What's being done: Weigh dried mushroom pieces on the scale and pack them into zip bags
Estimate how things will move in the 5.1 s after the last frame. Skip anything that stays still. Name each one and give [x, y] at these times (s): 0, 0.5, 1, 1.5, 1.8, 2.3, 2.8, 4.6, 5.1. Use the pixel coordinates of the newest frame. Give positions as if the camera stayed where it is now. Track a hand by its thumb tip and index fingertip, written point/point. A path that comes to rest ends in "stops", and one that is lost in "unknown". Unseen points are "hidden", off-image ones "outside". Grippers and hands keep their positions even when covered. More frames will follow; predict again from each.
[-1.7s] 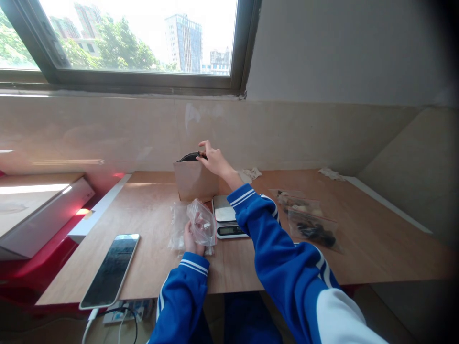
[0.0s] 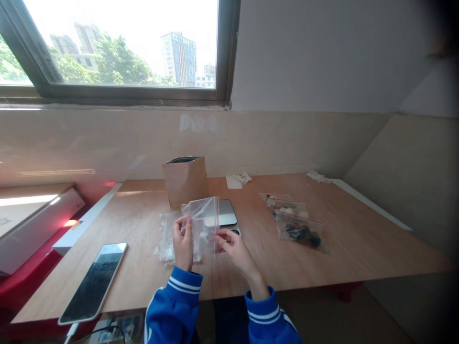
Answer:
clear zip bag with red seal: [202, 225] [204, 237] [200, 228] [183, 236] [179, 235] stops
clear zip bag for dark mushrooms: [301, 231] [301, 231] [301, 231] [301, 231] [301, 231] [291, 234] [238, 249] [224, 253] [227, 249]
left hand: [190, 221]/[188, 220] [181, 219]/[191, 219] [185, 230]/[190, 232] [174, 235]/[175, 236] [161, 230]/[162, 228] [180, 241]/[179, 235] [224, 250]/[221, 248] [208, 246]/[205, 257] [210, 241]/[220, 243]
right hand: [217, 237]/[214, 234] [223, 238]/[221, 239] [218, 235]/[215, 234] [230, 233]/[225, 228] [280, 240]/[283, 228] [282, 242]/[279, 238] [267, 231]/[263, 221] [241, 243]/[248, 257] [250, 240]/[250, 257]

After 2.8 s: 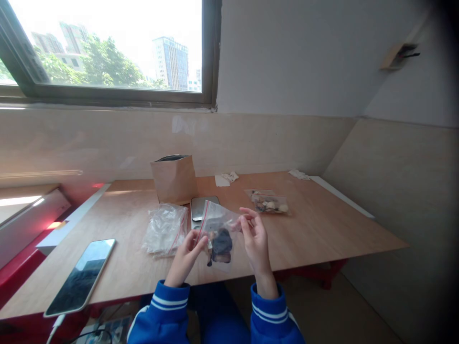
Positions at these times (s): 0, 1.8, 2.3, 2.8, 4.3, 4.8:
clear zip bag for dark mushrooms: [220, 237] [208, 242] [211, 238] hidden [209, 240] [213, 243]
left hand: [207, 238]/[206, 237] [192, 236]/[190, 246] [195, 232]/[205, 235] unknown
right hand: [244, 218]/[241, 211] [223, 231]/[229, 244] [229, 226]/[229, 242] [222, 232]/[217, 227] [208, 240]/[209, 227] [208, 249]/[204, 236]

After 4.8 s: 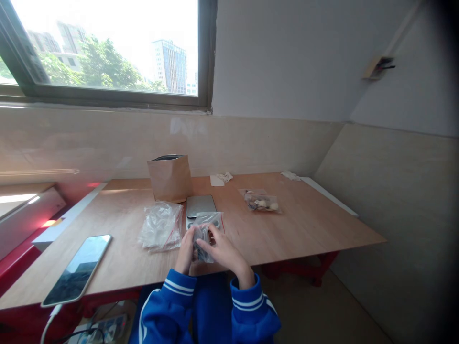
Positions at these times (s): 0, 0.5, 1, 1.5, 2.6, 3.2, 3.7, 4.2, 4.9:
clear zip bag for dark mushrooms: [205, 237] [198, 242] [194, 238] [195, 233] [165, 217] [164, 219] [165, 217] [165, 216] [173, 211]
dark curved dried mushroom piece: hidden [204, 238] [202, 234] [205, 231] [168, 140] [172, 150] [176, 157] hidden hidden
left hand: [196, 226]/[201, 230] [185, 235]/[193, 232] [183, 238]/[190, 231] [184, 234]/[189, 226] [164, 222]/[167, 214] [164, 223]/[168, 215] [164, 223]/[168, 214] [163, 222]/[169, 213] [175, 226]/[169, 210]
right hand: [200, 242]/[197, 230] [195, 244]/[191, 233] [194, 243]/[189, 231] [201, 238]/[195, 225] [170, 146]/[165, 136] [177, 154]/[169, 148] [177, 162]/[169, 158] [172, 161]/[170, 162] [179, 219]/[175, 217]

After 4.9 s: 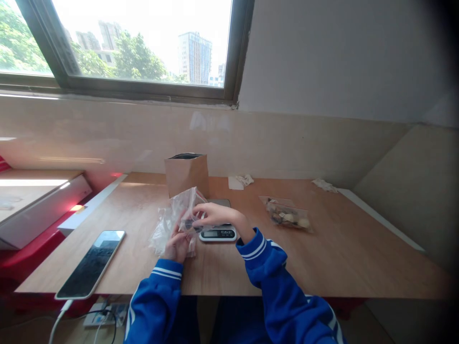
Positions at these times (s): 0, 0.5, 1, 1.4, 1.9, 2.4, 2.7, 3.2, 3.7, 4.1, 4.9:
clear zip bag for dark mushrooms: [186, 213] [192, 215] [183, 214] [180, 215] [179, 217] stops
black and tan dried mushroom pieces: [189, 223] [192, 218] [206, 197] [210, 196] [183, 152] [185, 155] [183, 160] [185, 160] [185, 161] [183, 163] [179, 163]
left hand: [187, 231]/[182, 211] [187, 228]/[182, 215] [177, 229]/[169, 214] [174, 230]/[165, 216] stops
right hand: [193, 226]/[189, 222] [187, 230]/[181, 215] [199, 207]/[194, 197] [205, 204]/[199, 197] [179, 156]/[177, 148] [183, 156]/[184, 151] [181, 159]/[183, 159] [184, 159]/[183, 159] [181, 163]/[181, 160] [182, 164]/[182, 161] [186, 162]/[184, 158]

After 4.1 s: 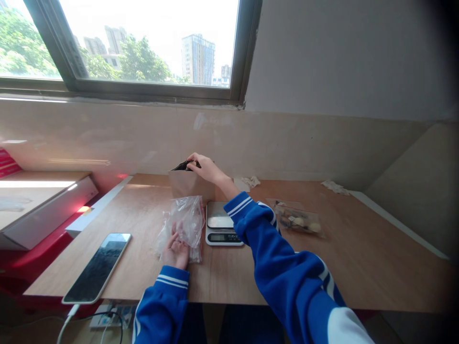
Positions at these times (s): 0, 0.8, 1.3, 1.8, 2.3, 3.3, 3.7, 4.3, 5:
clear zip bag for dark mushrooms: [186, 222] [186, 222] [186, 221] [188, 227] [201, 230] [183, 223] [182, 243] stops
clear zip bag of pale and brown mushrooms: [301, 221] [301, 221] [301, 221] [301, 221] [301, 221] [301, 221] [301, 221] [302, 224] [304, 236]
left hand: [178, 235]/[173, 221] [178, 235]/[173, 221] [178, 235]/[173, 220] [183, 240]/[178, 225] [192, 240]/[194, 230] [171, 226]/[172, 217] [175, 227]/[165, 217] [171, 237]/[166, 222] [196, 242]/[189, 227]
right hand: [189, 166]/[188, 163] [193, 164]/[190, 160] [195, 168]/[191, 163] [205, 204]/[200, 214] [216, 203]/[207, 210] [239, 237]/[236, 231] [276, 230]/[279, 218] [284, 231]/[286, 225] [299, 234]/[296, 227]

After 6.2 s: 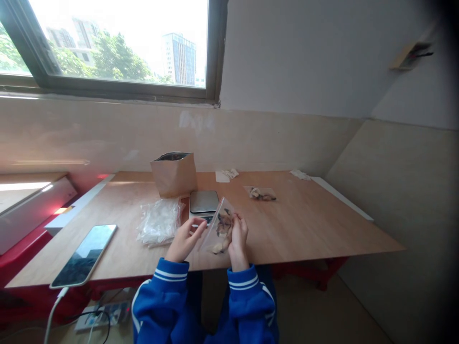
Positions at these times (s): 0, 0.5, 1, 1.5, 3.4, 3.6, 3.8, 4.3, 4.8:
clear zip bag of pale and brown mushrooms: [221, 229] [209, 229] [196, 225] [193, 225] [197, 220] [199, 221] [199, 221] [196, 219] [190, 218]
left hand: [203, 224]/[203, 224] [206, 219]/[203, 229] [195, 216]/[198, 226] [195, 217]/[193, 230] [182, 215]/[191, 210] [191, 217]/[194, 216] [195, 219]/[195, 220] [188, 216]/[191, 211] [179, 214]/[187, 213]
right hand: [235, 215]/[234, 214] [217, 212]/[216, 221] [194, 224]/[196, 233] [197, 224]/[191, 233] [194, 229]/[202, 205] [193, 232]/[206, 204] [195, 226]/[205, 206] [195, 224]/[200, 211] [198, 218]/[205, 214]

